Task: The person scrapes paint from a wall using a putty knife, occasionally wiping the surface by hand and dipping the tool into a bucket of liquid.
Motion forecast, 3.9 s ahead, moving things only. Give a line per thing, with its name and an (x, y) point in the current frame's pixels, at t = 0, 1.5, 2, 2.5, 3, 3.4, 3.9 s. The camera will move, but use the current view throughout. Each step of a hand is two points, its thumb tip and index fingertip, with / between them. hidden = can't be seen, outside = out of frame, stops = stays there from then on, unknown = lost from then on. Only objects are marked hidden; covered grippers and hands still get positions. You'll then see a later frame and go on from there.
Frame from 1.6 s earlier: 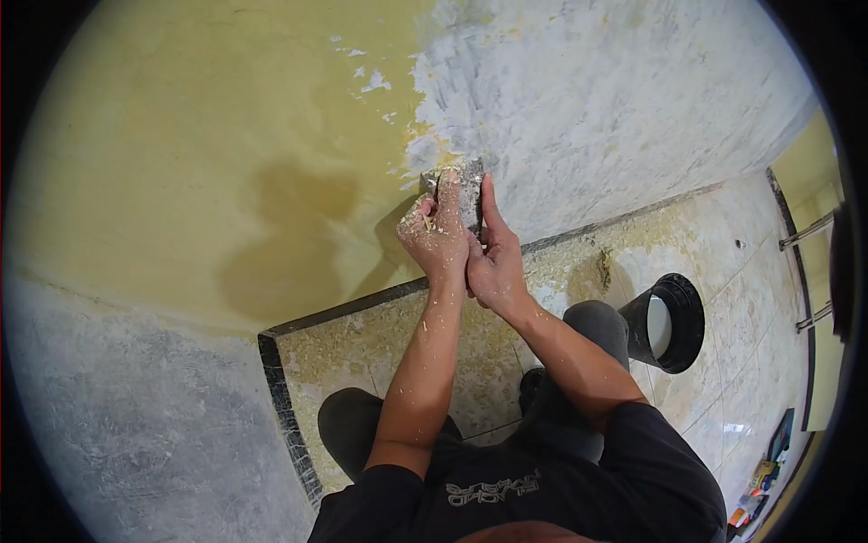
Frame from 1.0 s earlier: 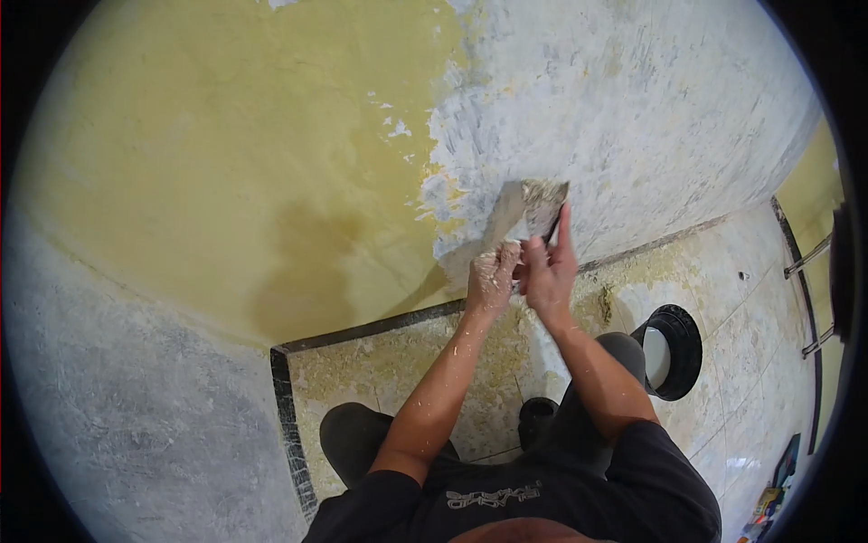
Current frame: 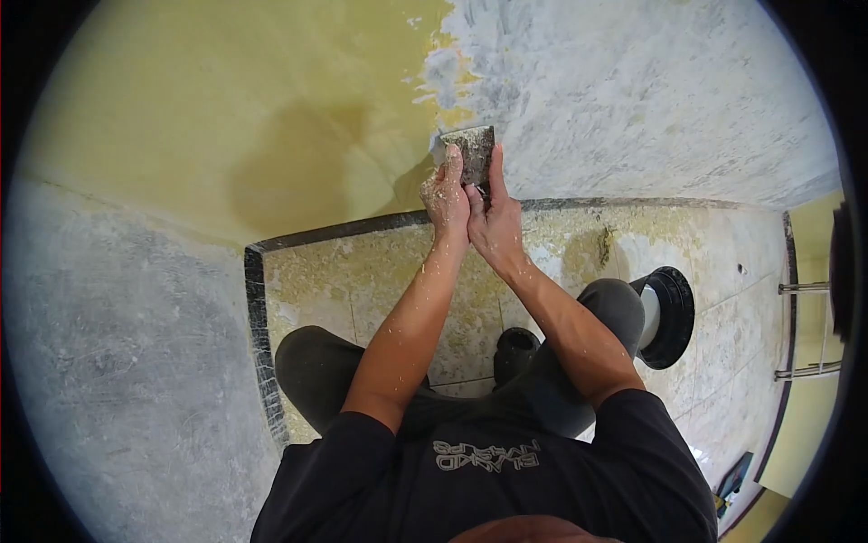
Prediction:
metal putty knife with wooden handle: (475, 174) (484, 171) (485, 166) (483, 166) (483, 164) (482, 162) (486, 157)
left hand: (451, 148)/(470, 159) (469, 143)/(476, 167) (465, 141)/(475, 163) (464, 136)/(473, 159) (464, 133)/(473, 156) stops

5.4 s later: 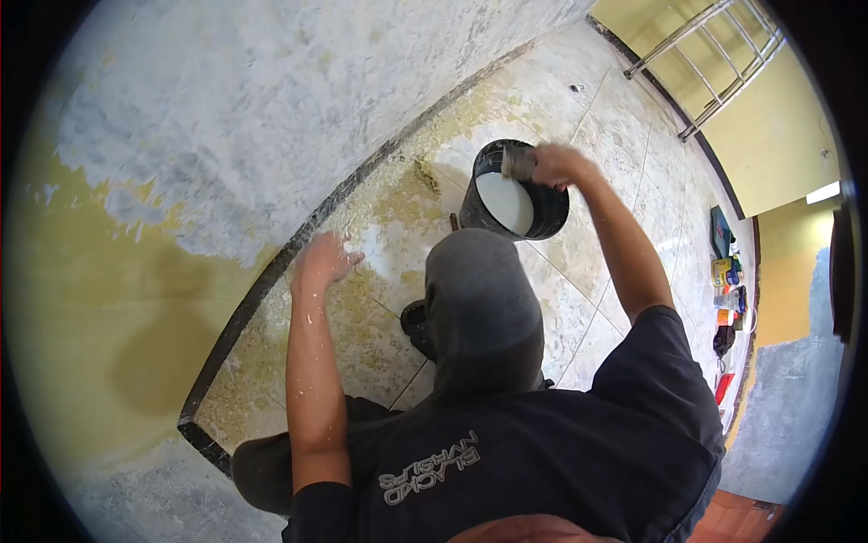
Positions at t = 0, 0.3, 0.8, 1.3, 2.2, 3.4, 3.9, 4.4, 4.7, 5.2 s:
metal putty knife with wooden handle: (526, 164) (506, 210) (495, 141) (235, 227) (241, 235) (231, 235) (230, 237) (233, 239) (230, 236) (227, 234)
left hand: (364, 254)/(347, 236) (362, 258)/(351, 241) (357, 231)/(342, 214) (206, 233)/(232, 210) (208, 231)/(230, 241) (197, 227)/(221, 240) (198, 233)/(222, 243) (204, 231)/(225, 244) (199, 228)/(222, 243) (196, 225)/(219, 246)
right hand: (537, 177)/(525, 165) (509, 217)/(507, 209) (491, 143)/(508, 148) (221, 223)/(237, 242) (233, 230)/(240, 249) (221, 228)/(229, 245) stops

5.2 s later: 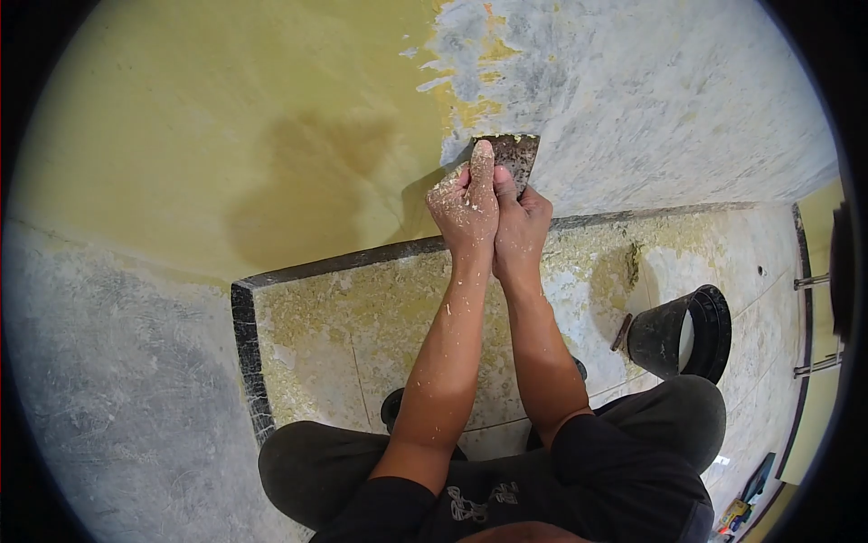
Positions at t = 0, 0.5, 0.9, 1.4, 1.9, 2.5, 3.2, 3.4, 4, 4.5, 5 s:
metal putty knife with wooden handle: (505, 182) (499, 177) (498, 163) (495, 182) (501, 156) (495, 176) (497, 164) (498, 178) (494, 160) (516, 165) (518, 164)
left hand: (487, 144)/(483, 185) (478, 140)/(480, 173) (472, 125)/(475, 168) (473, 145)/(476, 185) (471, 116)/(476, 159) (467, 141)/(476, 167) (468, 128)/(474, 164) (472, 143)/(477, 178) (469, 121)/(472, 163) (487, 128)/(493, 162) (487, 128)/(490, 168)
right hand: (499, 169)/(486, 194) (495, 163)/(484, 189) (492, 151)/(478, 174) (489, 171)/(474, 190) (492, 145)/(481, 175) (489, 166)/(474, 177) (491, 152)/(480, 167) (494, 166)/(484, 182) (487, 151)/(476, 168) (511, 153)/(502, 170) (513, 149)/(504, 167)

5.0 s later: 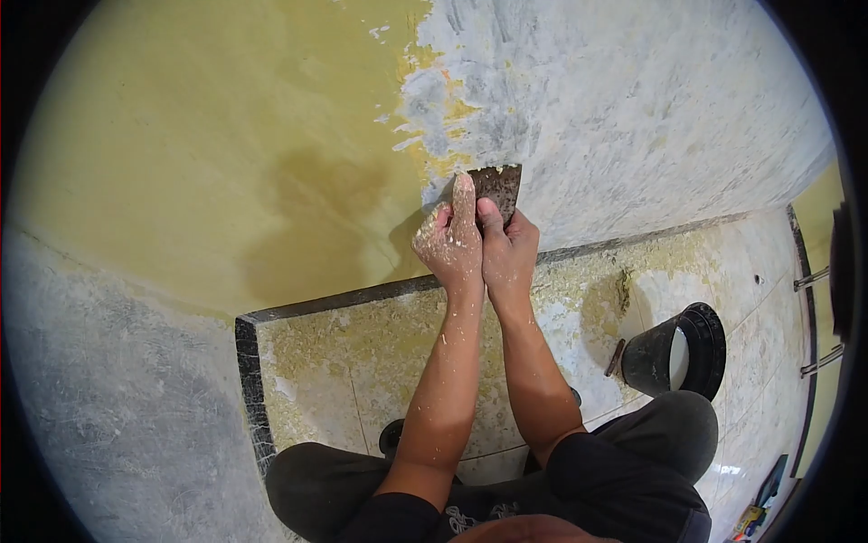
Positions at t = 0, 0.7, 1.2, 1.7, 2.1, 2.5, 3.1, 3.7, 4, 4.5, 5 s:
metal putty knife with wooden handle: (491, 208) (570, 225) (628, 246) (680, 362) (679, 361) (698, 369) (566, 185) (526, 176) (529, 169) (529, 163) (510, 161)
left hand: (460, 177)/(466, 213) (522, 206)/(476, 171) (530, 183)/(452, 156) (533, 313)/(541, 268) (534, 306)/(539, 268) (567, 292)/(576, 267) (522, 143)/(562, 175) (489, 126)/(509, 172) (496, 128)/(511, 166) (493, 125)/(514, 153) (475, 122)/(496, 152)
right hand: (485, 195)/(480, 211) (574, 208)/(551, 228) (630, 256)/(655, 240) (672, 364)/(675, 370) (686, 367)/(687, 365) (705, 371)/(708, 362) (557, 143)/(549, 190) (512, 129)/(496, 168) (511, 133)/(498, 170) (507, 130)/(500, 161) (492, 125)/(484, 157)

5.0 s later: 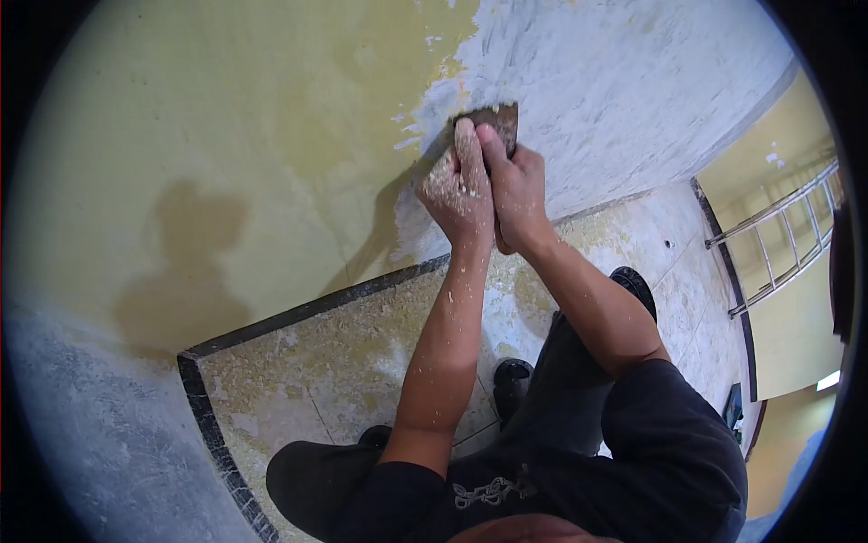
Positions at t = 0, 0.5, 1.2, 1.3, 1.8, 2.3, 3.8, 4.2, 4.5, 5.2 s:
metal putty knife with wooden handle: (492, 160) (487, 170) (485, 170) (485, 170) (482, 175) (487, 177) (484, 165) (483, 164) (491, 140) (510, 175)
left hand: (468, 127)/(474, 153) (466, 137)/(469, 167) (468, 133)/(465, 166) (468, 127)/(464, 162) (465, 135)/(458, 164) (469, 137)/(463, 164) (462, 135)/(468, 166) (460, 133)/(468, 166) (472, 114)/(464, 148) (477, 179)/(415, 155)
right hand: (483, 130)/(469, 157) (481, 142)/(464, 166) (479, 139)/(458, 168) (481, 132)/(459, 162) (478, 139)/(453, 169) (492, 134)/(462, 166) (477, 131)/(459, 163) (478, 130)/(458, 163) (487, 111)/(463, 143) (505, 154)/(497, 168)

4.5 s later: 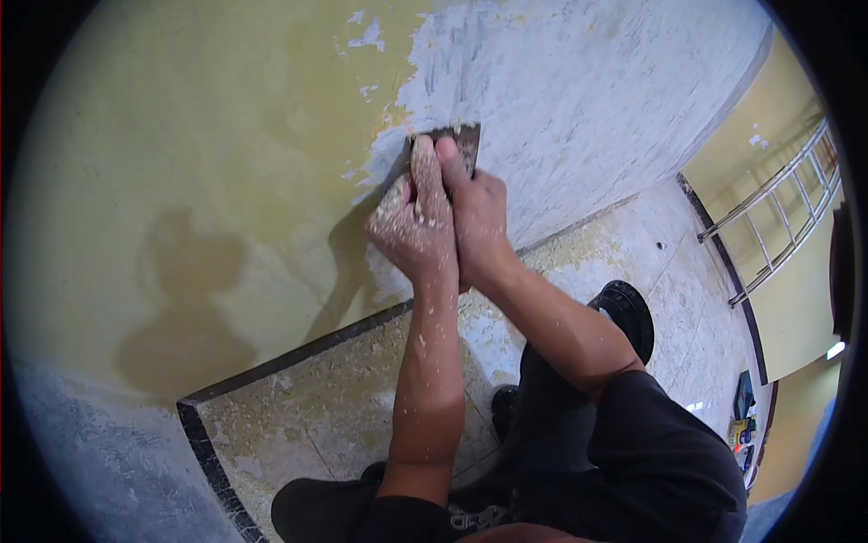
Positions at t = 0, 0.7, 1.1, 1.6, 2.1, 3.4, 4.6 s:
metal putty knife with wooden handle: (450, 182) (475, 216) (456, 239) (416, 250) (407, 232) (408, 236) (412, 237)
left hand: (426, 158)/(426, 192) (442, 224)/(374, 207) (405, 274)/(386, 252) (377, 226)/(401, 241) (373, 213)/(390, 228) (373, 210)/(396, 243) (377, 205)/(389, 240)
right hand: (443, 152)/(422, 189) (467, 196)/(461, 210) (431, 220)/(434, 244) (396, 229)/(392, 244) (390, 212)/(387, 231) (392, 209)/(391, 235) (399, 201)/(391, 232)

